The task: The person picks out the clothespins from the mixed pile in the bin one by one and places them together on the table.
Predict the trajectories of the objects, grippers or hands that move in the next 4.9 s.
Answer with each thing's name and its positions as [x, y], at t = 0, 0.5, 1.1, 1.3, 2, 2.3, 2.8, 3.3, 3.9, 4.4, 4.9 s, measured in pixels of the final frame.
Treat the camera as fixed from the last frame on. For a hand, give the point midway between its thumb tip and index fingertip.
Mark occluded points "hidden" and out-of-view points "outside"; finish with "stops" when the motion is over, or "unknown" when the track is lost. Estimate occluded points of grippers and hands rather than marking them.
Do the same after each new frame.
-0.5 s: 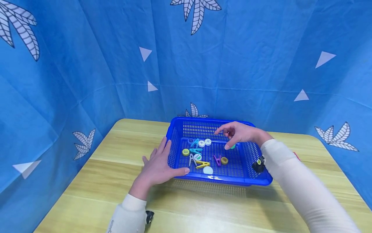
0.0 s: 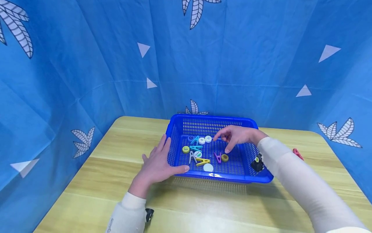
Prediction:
purple clothespin: [219, 157] [219, 157] [219, 157] [219, 157] [219, 158] [219, 159] [215, 155] [212, 150] [211, 142] [215, 135] [222, 128]
right hand: [220, 145] [216, 149] [218, 152] [218, 153] [219, 155] [218, 155] [216, 152] [214, 147] [216, 141] [219, 136] [226, 130]

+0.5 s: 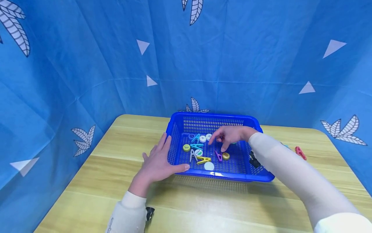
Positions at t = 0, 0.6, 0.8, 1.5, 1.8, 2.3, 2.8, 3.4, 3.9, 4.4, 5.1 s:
purple clothespin: [219, 156] [219, 156] [219, 156] [220, 157] [220, 157] [216, 153] [213, 148] [212, 140] [216, 133] [223, 126] [239, 129]
right hand: [217, 147] [219, 150] [219, 151] [220, 153] [219, 154] [217, 151] [215, 145] [217, 139] [220, 134] [227, 128] [244, 131]

